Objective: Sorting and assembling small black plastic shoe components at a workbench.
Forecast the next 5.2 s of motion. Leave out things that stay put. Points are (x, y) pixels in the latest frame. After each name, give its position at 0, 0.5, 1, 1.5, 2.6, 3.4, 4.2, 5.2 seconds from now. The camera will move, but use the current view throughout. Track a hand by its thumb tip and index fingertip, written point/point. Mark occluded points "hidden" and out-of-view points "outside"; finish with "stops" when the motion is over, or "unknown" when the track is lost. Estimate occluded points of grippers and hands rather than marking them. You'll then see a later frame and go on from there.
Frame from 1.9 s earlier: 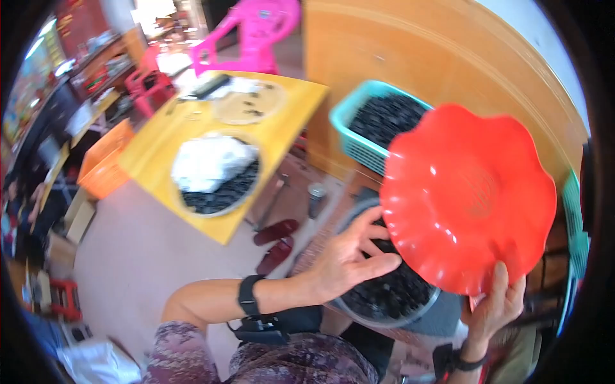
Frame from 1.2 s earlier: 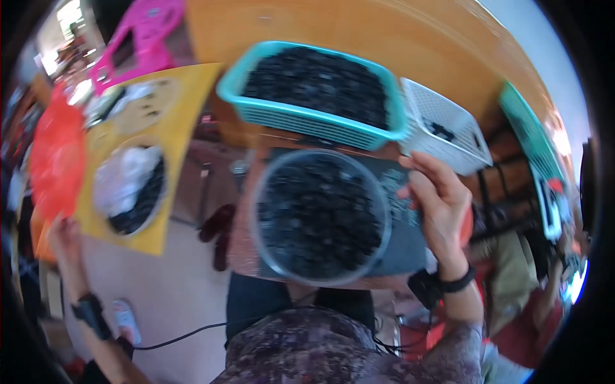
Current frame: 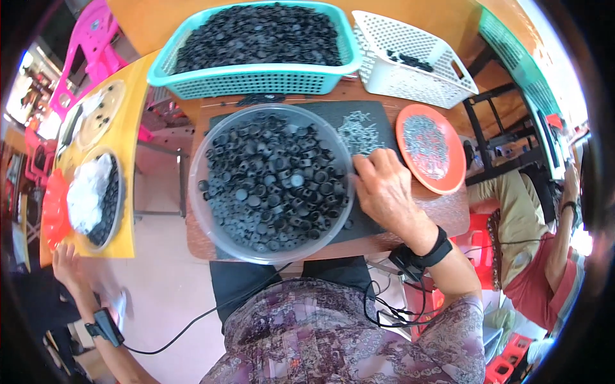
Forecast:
small black plastic part: (354, 166) (350, 154) (345, 140) hidden hidden hidden hidden hidden
left hand: (58, 249)/(57, 244) (133, 237)/(119, 211) (203, 195)/(210, 186) (213, 189)/(216, 170) (183, 179)/(172, 146) (206, 211)/(200, 172) (217, 222)/(225, 196) outside/(400, 379)
right hand: (360, 177)/(363, 171) (369, 176)/(363, 167) (353, 147)/(356, 135) (374, 183)/(374, 168) (301, 187)/(291, 143) (273, 172)/(254, 151) (275, 178)/(260, 151) (265, 362)/(263, 344)

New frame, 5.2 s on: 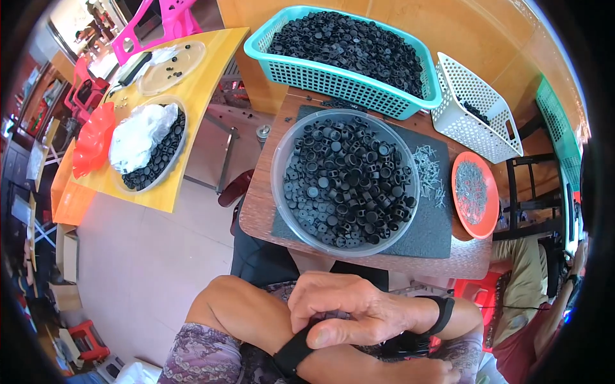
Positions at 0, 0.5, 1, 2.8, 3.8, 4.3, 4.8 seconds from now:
small black plastic plunger: hidden hidden hidden (345, 207) (354, 216) (353, 221) (332, 223)
left hand: outside (401, 377)/(397, 368) (280, 173)/(291, 166) (340, 211)/(343, 193) (349, 220)/(350, 204) (353, 225)/(348, 210) (336, 225)/(324, 212)
right hand: (313, 346)/(307, 330) (327, 254)/(330, 240) (345, 196)/(338, 183) (357, 215)/(359, 197) (365, 226)/(372, 209) (368, 240)/(377, 216) (436, 216)/(436, 208)

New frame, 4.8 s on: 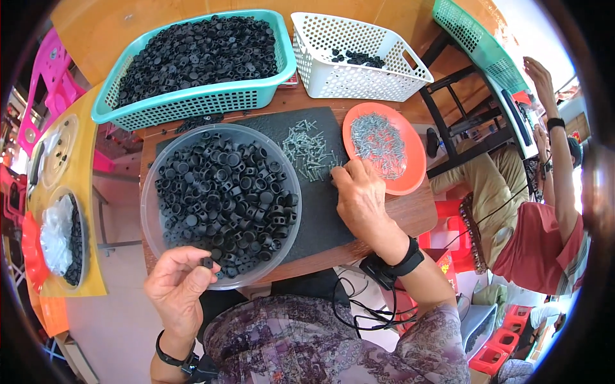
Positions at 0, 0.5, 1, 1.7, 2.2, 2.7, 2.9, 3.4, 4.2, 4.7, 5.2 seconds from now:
small black plastic plunger: (207, 262) (203, 260) (205, 260) (208, 259) (225, 265) (219, 275) (208, 273) (157, 263) (179, 259) (184, 257) (191, 259)
small metal pin with spring: hidden hidden hidden (320, 191) (234, 268) (225, 273) (212, 272) (164, 260) (187, 257) (191, 255) (203, 256)
round black plastic cap: hidden hidden hidden hidden hidden hidden hidden hidden (191, 247) (201, 255) (210, 250)
left hand: (207, 266)/(200, 252) (203, 267)/(197, 251) (205, 267)/(199, 251) (208, 266)/(201, 250) (223, 273)/(220, 249) (222, 282)/(215, 264) (212, 279)/(205, 262) (157, 268)/(153, 254) (181, 268)/(175, 249) (184, 268)/(180, 248) (198, 270)/(185, 252)
right hand: (345, 190)/(339, 183) (352, 181)/(342, 174) (341, 185)/(332, 181) (332, 191)/(332, 188) (256, 272)/(254, 271) (240, 279)/(243, 276) (226, 278)/(232, 275) (224, 237)/(206, 233) (205, 256)/(186, 244) (215, 258)/(194, 245) (222, 258)/(205, 235)

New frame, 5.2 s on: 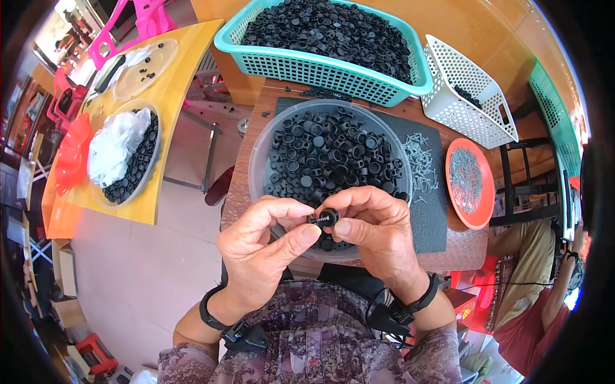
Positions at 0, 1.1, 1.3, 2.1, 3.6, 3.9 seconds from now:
small black plastic plunger: (311, 220) (318, 223) (318, 224) (328, 229) (346, 218) hidden
small metal pin with spring: (323, 220) (326, 220) (325, 221) (334, 229) hidden hidden
round black plastic cap: (329, 217) (327, 219) (326, 220) (334, 228) (351, 220) hidden
left hand: (314, 232)/(307, 211) (327, 232)/(315, 211) (327, 235)/(317, 208) (337, 245)/(330, 212) (345, 239)/(343, 212) (285, 200)/(281, 173)
right hand: (336, 229)/(332, 201) (336, 224)/(330, 204) (336, 223)/(333, 204) (342, 231)/(340, 217) (366, 217)/(369, 204) (468, 116)/(466, 111)

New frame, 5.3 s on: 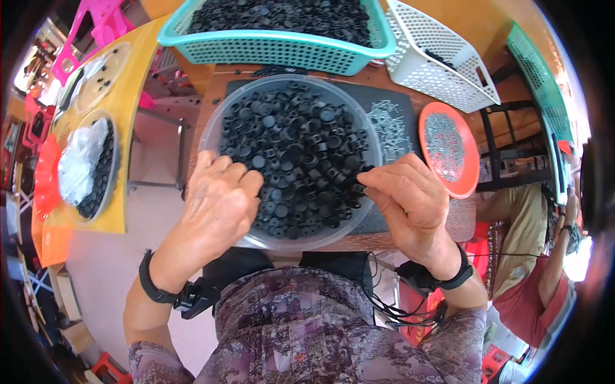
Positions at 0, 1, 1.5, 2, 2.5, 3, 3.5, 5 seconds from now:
small black plastic plunger: hidden (252, 201) (271, 209) (288, 212) (286, 221) (291, 226) (289, 227) (267, 204)
small metal pin with spring: hidden hidden (389, 178) (393, 182) (324, 222) (300, 221) (295, 224) (279, 203)
left hand: (250, 198)/(247, 197) (249, 206)/(245, 192) (276, 219)/(267, 201) (288, 226)/(282, 202) (290, 234)/(288, 205) (300, 242)/(288, 214) (289, 238)/(288, 210) (270, 215)/(264, 194)
right hand: (377, 190)/(371, 179) (402, 180)/(403, 178) (400, 183)/(398, 172) (397, 190)/(400, 179) (335, 223)/(336, 204) (306, 227)/(309, 213) (303, 226)/(309, 213) (311, 213)/(301, 201)

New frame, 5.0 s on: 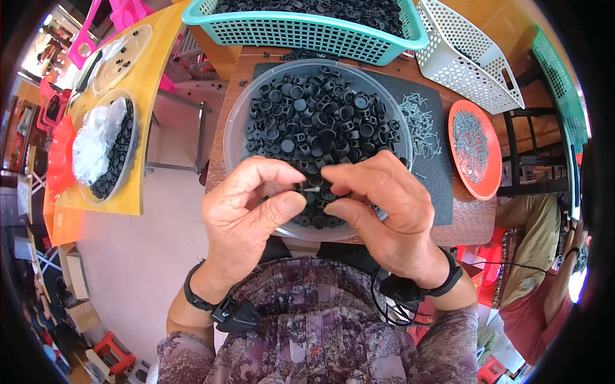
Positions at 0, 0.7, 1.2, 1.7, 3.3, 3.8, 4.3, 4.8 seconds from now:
small black plastic plunger: (300, 189) (288, 195) (307, 186) (311, 184) (322, 187) (308, 183) (317, 183) (316, 184)
small metal pin with spring: (312, 189) (299, 195) (317, 184) (322, 180) (333, 184) (322, 180) stops
round black plastic cap: hidden hidden (318, 203) (329, 193) (338, 183) (325, 179) stops
left hand: (302, 201)/(296, 178) (289, 205)/(283, 185) (307, 193)/(301, 175) (311, 190)/(304, 170) (326, 198)/(318, 179) (311, 194)/(300, 174) (320, 198)/(309, 179) (320, 197)/(307, 180)
right hand: (344, 202)/(336, 188) (337, 231)/(337, 226) (329, 203)/(326, 194) (333, 201)/(338, 184) (349, 187)/(340, 163) (339, 181)/(329, 160) (338, 185)/(331, 160) (335, 186)/(330, 160)

